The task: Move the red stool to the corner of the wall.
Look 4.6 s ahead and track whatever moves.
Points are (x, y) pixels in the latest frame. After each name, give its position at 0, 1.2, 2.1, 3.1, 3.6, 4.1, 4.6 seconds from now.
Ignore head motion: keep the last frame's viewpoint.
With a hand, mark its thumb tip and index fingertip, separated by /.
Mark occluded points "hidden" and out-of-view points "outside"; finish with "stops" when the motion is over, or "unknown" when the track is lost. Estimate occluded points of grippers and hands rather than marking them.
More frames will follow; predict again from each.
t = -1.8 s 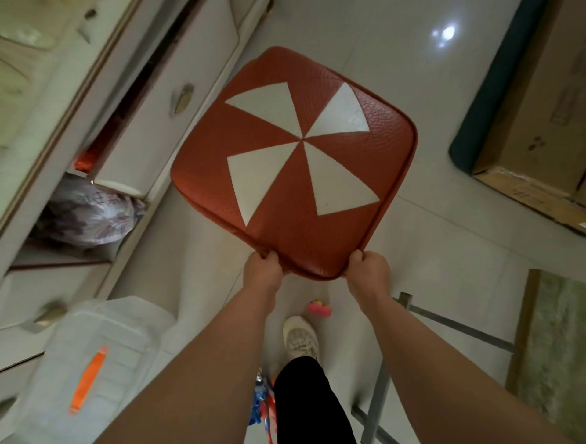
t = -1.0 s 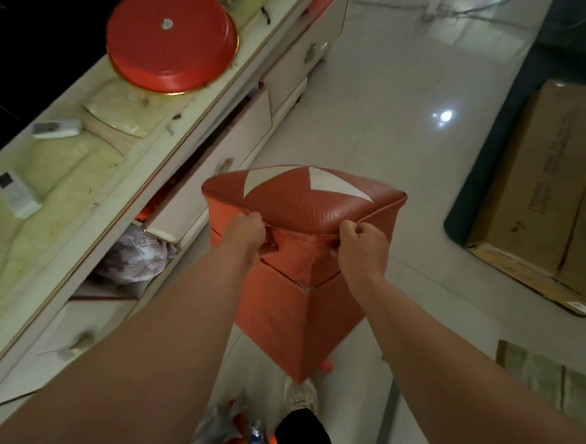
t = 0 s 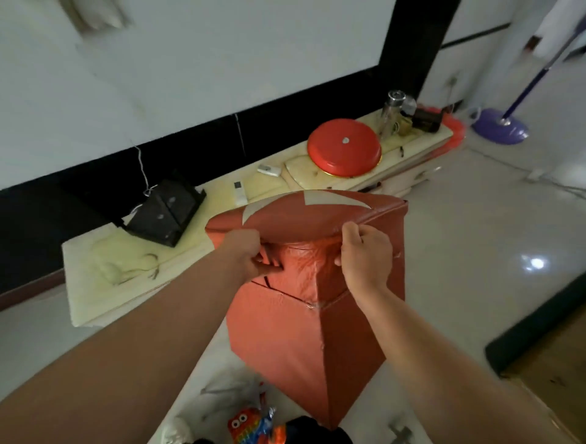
red stool with white pinwheel pattern: (309, 293) outside outside outside outside outside outside
left hand: (260, 248)/(270, 239) outside outside outside outside outside outside
right hand: (353, 227)/(343, 251) outside outside outside outside outside outside

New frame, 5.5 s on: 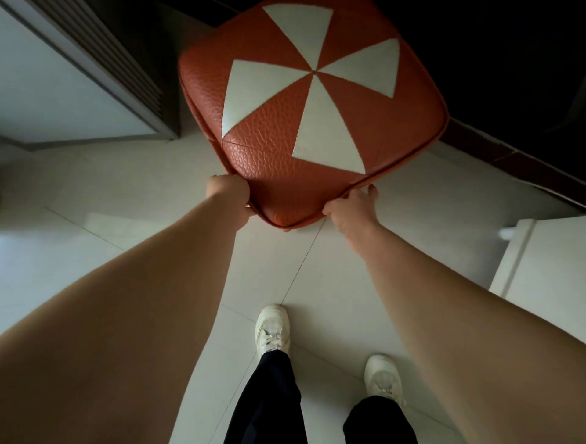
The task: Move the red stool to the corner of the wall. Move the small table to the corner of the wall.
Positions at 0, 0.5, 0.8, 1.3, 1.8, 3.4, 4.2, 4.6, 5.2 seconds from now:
red stool with white pinwheel pattern: (309, 105) (313, 99) (327, 102) (327, 102) (327, 102) hidden hidden hidden hidden
left hand: (228, 194)/(242, 181) (254, 196)/(262, 191) (244, 204)/(261, 193) unknown
right hand: (330, 207)/(354, 189) (341, 193)/(357, 192) (347, 158)/(359, 134) unknown

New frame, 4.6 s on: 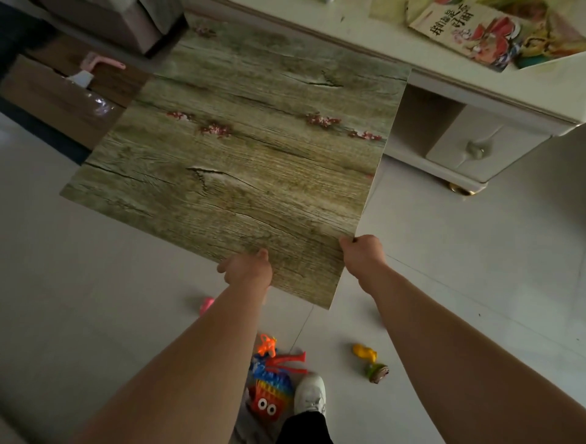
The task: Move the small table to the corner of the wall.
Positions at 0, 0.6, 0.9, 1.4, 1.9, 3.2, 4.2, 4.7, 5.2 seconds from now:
small wood-grain folding table: (252, 156) (290, 173) (335, 186) (428, 204) (534, 223) outside outside outside outside
left hand: (262, 246)/(236, 266) (304, 261)/(286, 272) (329, 273)/(316, 279) (386, 285)/(362, 288) (451, 294)/(420, 291) (578, 394)/(529, 381) outside outside outside
right hand: (344, 238)/(347, 251) (383, 258)/(379, 266) (418, 276)/(414, 283) (485, 309)/(482, 316) (562, 343)/(557, 353) outside outside outside outside

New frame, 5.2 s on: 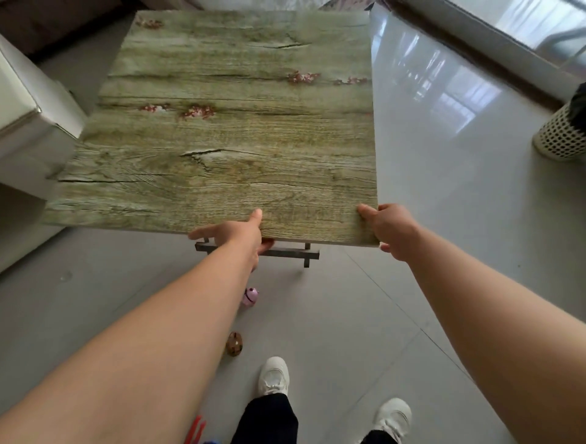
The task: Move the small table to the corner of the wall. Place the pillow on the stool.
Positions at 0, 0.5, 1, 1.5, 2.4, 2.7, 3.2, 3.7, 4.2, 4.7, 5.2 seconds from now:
small wood-grain folding table: (233, 128) (310, 134) (373, 144) (446, 154) (517, 194) (524, 205) (538, 206) stops
left hand: (254, 206)/(231, 226) (357, 228)/(290, 254) (429, 246)/(350, 260) (517, 277)/(442, 272) (583, 336)/(489, 316) (580, 351)/(488, 329) (582, 346)/(522, 338) outside unknown
right hand: (358, 203)/(361, 215) (470, 231)/(466, 248) (548, 267)/(542, 286) outside outside outside outside outside unknown

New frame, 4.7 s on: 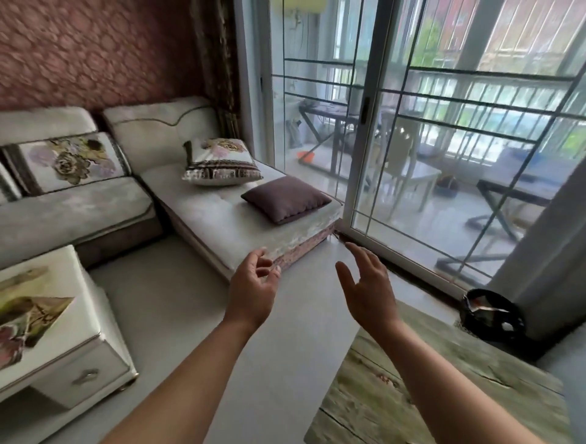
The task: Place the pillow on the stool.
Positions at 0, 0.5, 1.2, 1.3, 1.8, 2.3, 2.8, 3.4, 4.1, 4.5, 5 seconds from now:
plain purple pillow: (286, 199) (286, 199) (286, 199) (286, 199) (286, 199) (286, 199) (283, 197) (279, 174) (285, 182) (280, 203) (257, 284)
left hand: (276, 266)/(266, 249) (219, 207)/(214, 199) (236, 166)/(233, 164) (239, 167)/(236, 166) (250, 176)/(248, 178) (263, 203)/(261, 206) (268, 207)/(265, 212) (278, 168)/(275, 174) (297, 161)/(291, 167) (305, 188)/(301, 194) (318, 278)/(310, 287)
right hand: (338, 264)/(348, 243) (264, 205)/(273, 193) (268, 167)/(274, 163) (268, 168)/(275, 165) (271, 181)/(279, 182) (277, 208)/(286, 212) (278, 214)/(281, 217) (295, 176)/(293, 180) (306, 173)/(304, 184) (290, 217)/(273, 219) (244, 387)/(213, 362)

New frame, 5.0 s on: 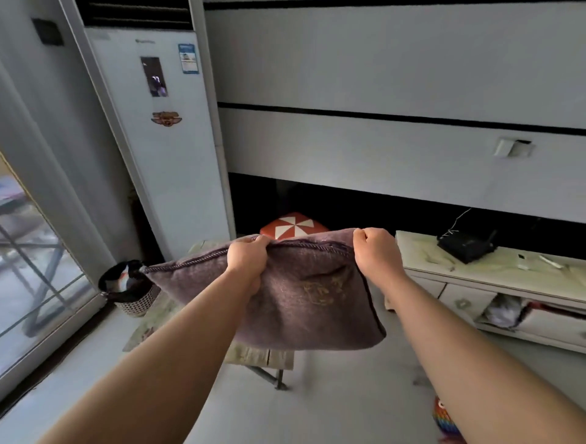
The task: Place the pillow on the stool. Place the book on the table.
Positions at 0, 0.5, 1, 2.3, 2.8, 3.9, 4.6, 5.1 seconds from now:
plain purple pillow: (284, 293) (315, 219) (324, 187) (303, 169) (306, 172) (312, 157) (312, 157) hidden
left hand: (269, 238)/(277, 243) (306, 188)/(303, 192) (318, 163)/(316, 169) (300, 166)/(301, 165) (308, 169)/(306, 175) (299, 163)/(298, 162) (312, 190)/(307, 191) (372, 255)/(367, 258)
right hand: (364, 228)/(366, 250) (374, 183)/(375, 198) (365, 159)/(367, 170) (330, 165)/(330, 171) (322, 164)/(327, 174) (302, 158)/(298, 162) (302, 186)/(296, 186) (343, 245)/(335, 250)

